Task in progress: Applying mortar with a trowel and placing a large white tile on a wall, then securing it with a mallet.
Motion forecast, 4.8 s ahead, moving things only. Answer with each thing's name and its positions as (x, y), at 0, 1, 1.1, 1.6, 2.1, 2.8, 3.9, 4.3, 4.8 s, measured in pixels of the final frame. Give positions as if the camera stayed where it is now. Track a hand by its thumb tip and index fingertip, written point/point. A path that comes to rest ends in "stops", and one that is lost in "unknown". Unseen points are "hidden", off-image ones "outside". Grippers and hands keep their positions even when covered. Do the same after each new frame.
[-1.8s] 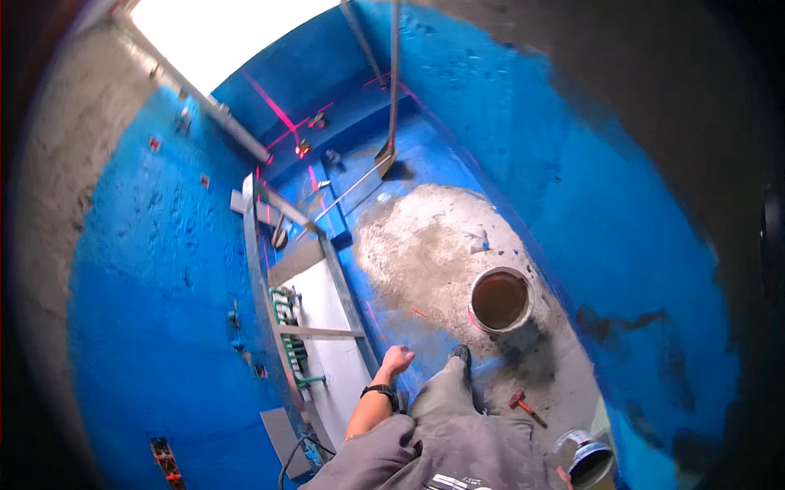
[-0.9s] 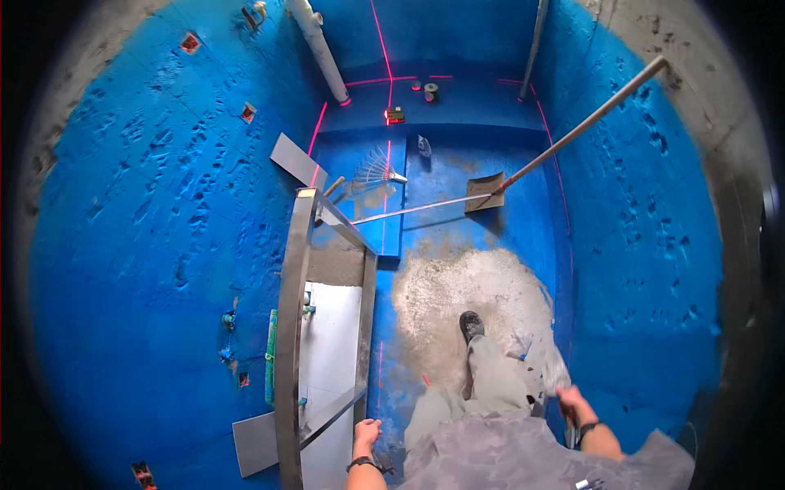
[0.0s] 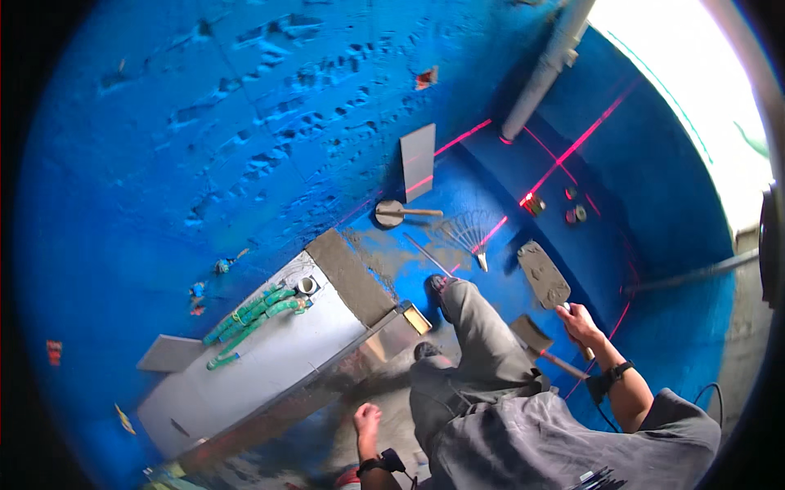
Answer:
steel trowel with wooden handle: (546, 279) (321, 245) (321, 246) (330, 236) (327, 247) (348, 248) (378, 299) (390, 286) (374, 291)
large shiny metal frame: (294, 398) (294, 398) (294, 398) (294, 398) (294, 398) (294, 398) (311, 362) (316, 357) (313, 362)
left hand: (376, 406)/(374, 405) (410, 385)/(406, 395) (414, 385)/(409, 396) (418, 373)/(415, 385) (417, 370)/(413, 383) (381, 352)/(375, 359) (366, 327)/(363, 335) (369, 320)/(364, 337) (368, 330)/(364, 337)
right hand: (559, 308)/(565, 320) (332, 235)/(327, 236) (328, 234)/(326, 236) (341, 221)/(341, 218) (331, 234)/(331, 233) (346, 243)/(346, 237) (391, 282)/(380, 279) (397, 272)/(389, 266) (389, 275)/(384, 267)

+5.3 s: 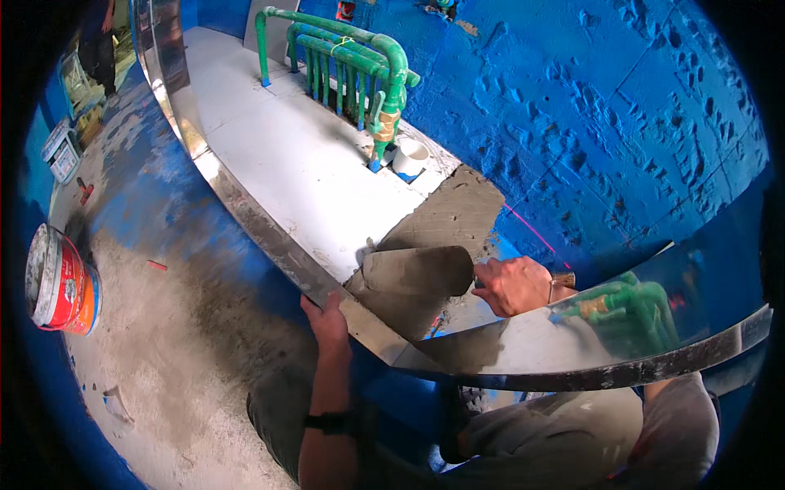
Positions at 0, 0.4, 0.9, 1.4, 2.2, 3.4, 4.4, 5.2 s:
steel trowel with wooden handle: (429, 271) (479, 213) (452, 251) (435, 262) (435, 254) (499, 190) (480, 219) (466, 277)
large shiny metal frame: (248, 214) (245, 213) (250, 213) (239, 221) (245, 222) (234, 197) (213, 211) (220, 224)
left hand: (333, 290)/(311, 285) (330, 290)/(309, 283) (330, 291)/(309, 284) (323, 299)/(305, 292) (324, 296)/(309, 289) (322, 288)/(306, 278) (291, 301)/(286, 296) (297, 300)/(296, 298)
right hand: (477, 297)/(486, 278) (514, 245)/(522, 234) (500, 277)/(508, 261) (485, 280)/(488, 260) (485, 273)/(493, 257) (529, 221)/(538, 221) (495, 269)/(498, 263) (491, 296)/(500, 304)

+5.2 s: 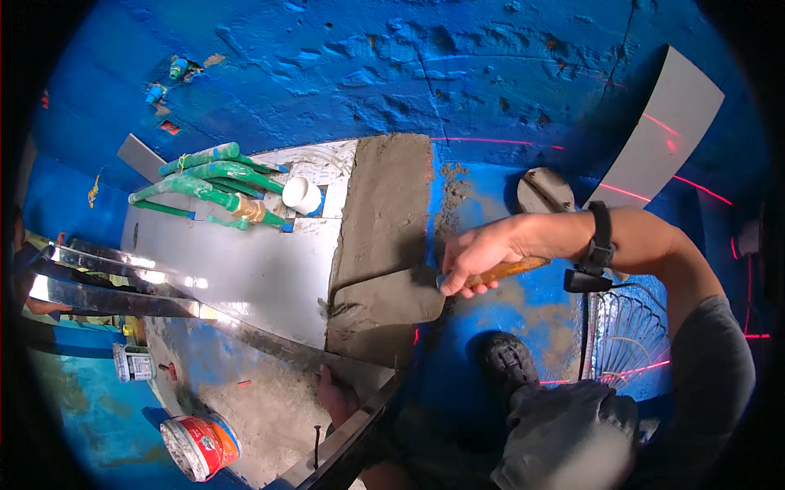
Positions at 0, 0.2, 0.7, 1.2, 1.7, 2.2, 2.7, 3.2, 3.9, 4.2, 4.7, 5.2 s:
steel trowel with wooden handle: (402, 295) (412, 291) (490, 246) (500, 283) (444, 136) (448, 184) (430, 299) (417, 328) (418, 323) (425, 321) (513, 283) (426, 294)
right hand: (445, 294)/(464, 292) (470, 298)/(489, 300) (553, 281)/(559, 289) (543, 321)/(543, 304) (494, 178)/(496, 168) (507, 230)/(505, 216) (495, 332)/(491, 312) (489, 353)/(490, 333) (468, 338)/(482, 325) (476, 327)/(498, 326) (566, 317)/(565, 300) (500, 304)/(493, 288)

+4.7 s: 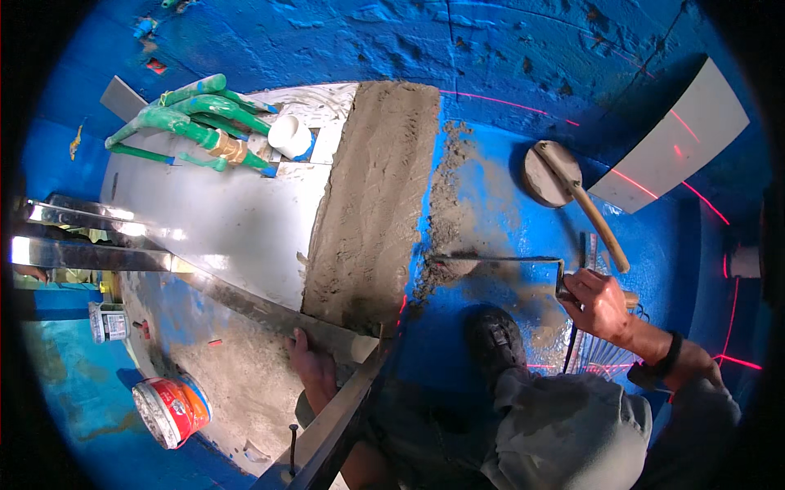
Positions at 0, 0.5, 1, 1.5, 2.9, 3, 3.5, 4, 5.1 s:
steel trowel with wooden handle: (515, 258) (422, 259) (405, 282) (390, 280) (439, 264) (435, 265) (443, 273) (430, 265) (335, 274)
right hand: (566, 302)/(569, 284) (503, 279)/(498, 260) (489, 276)/(480, 265) (475, 279)/(472, 268) (514, 257)/(508, 240) (513, 256)/(507, 238) (516, 267)/(508, 252) (500, 253)/(492, 237) (340, 237)/(353, 219)

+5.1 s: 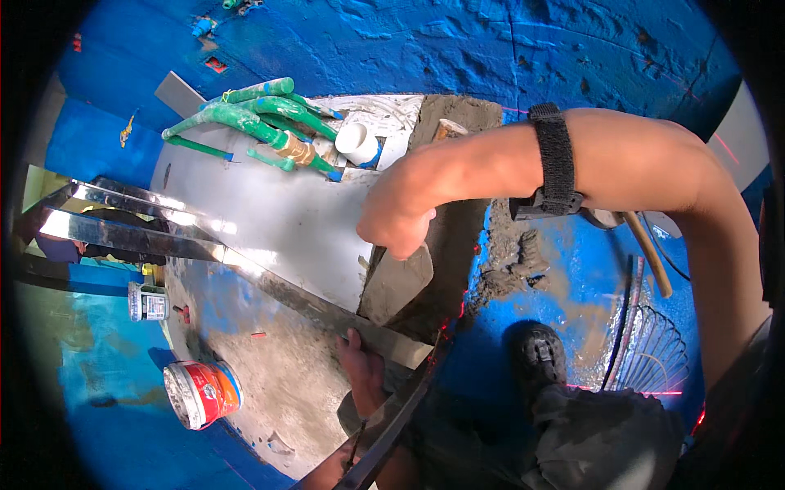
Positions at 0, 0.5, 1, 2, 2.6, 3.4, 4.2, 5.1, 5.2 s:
steel trowel with wooden handle: (400, 277) (392, 224) (394, 249) (437, 129) (463, 100) (476, 152) (492, 188) (585, 265) (592, 256)
right hand: (408, 241)/(421, 226) (373, 180)/(376, 170) (407, 217)/(399, 197) (451, 102)/(441, 85) (481, 81)/(476, 70) (521, 148)/(529, 132) (553, 241)/(554, 227) (620, 312)/(626, 297) (625, 303)/(631, 290)

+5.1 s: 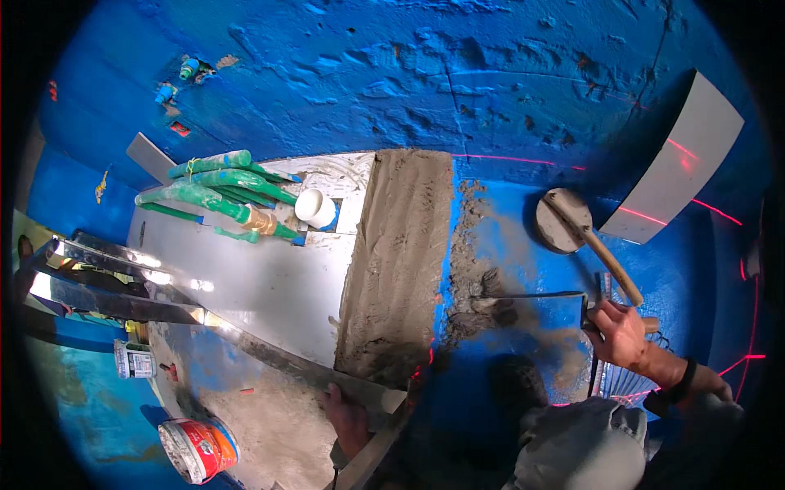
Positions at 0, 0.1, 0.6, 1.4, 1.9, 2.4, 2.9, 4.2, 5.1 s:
steel trowel with wooden handle: (546, 295) (551, 286) (441, 189) (426, 212) (407, 296) (407, 326) (532, 291) (440, 162) (441, 151)
right hand: (589, 332)/(591, 319) (592, 324)/(595, 312) (496, 229)/(490, 214) (491, 255)/(483, 230) (483, 324)/(473, 304) (471, 334)/(474, 320) (582, 326)/(584, 317) (492, 196)/(488, 182) (497, 179)/(485, 164)

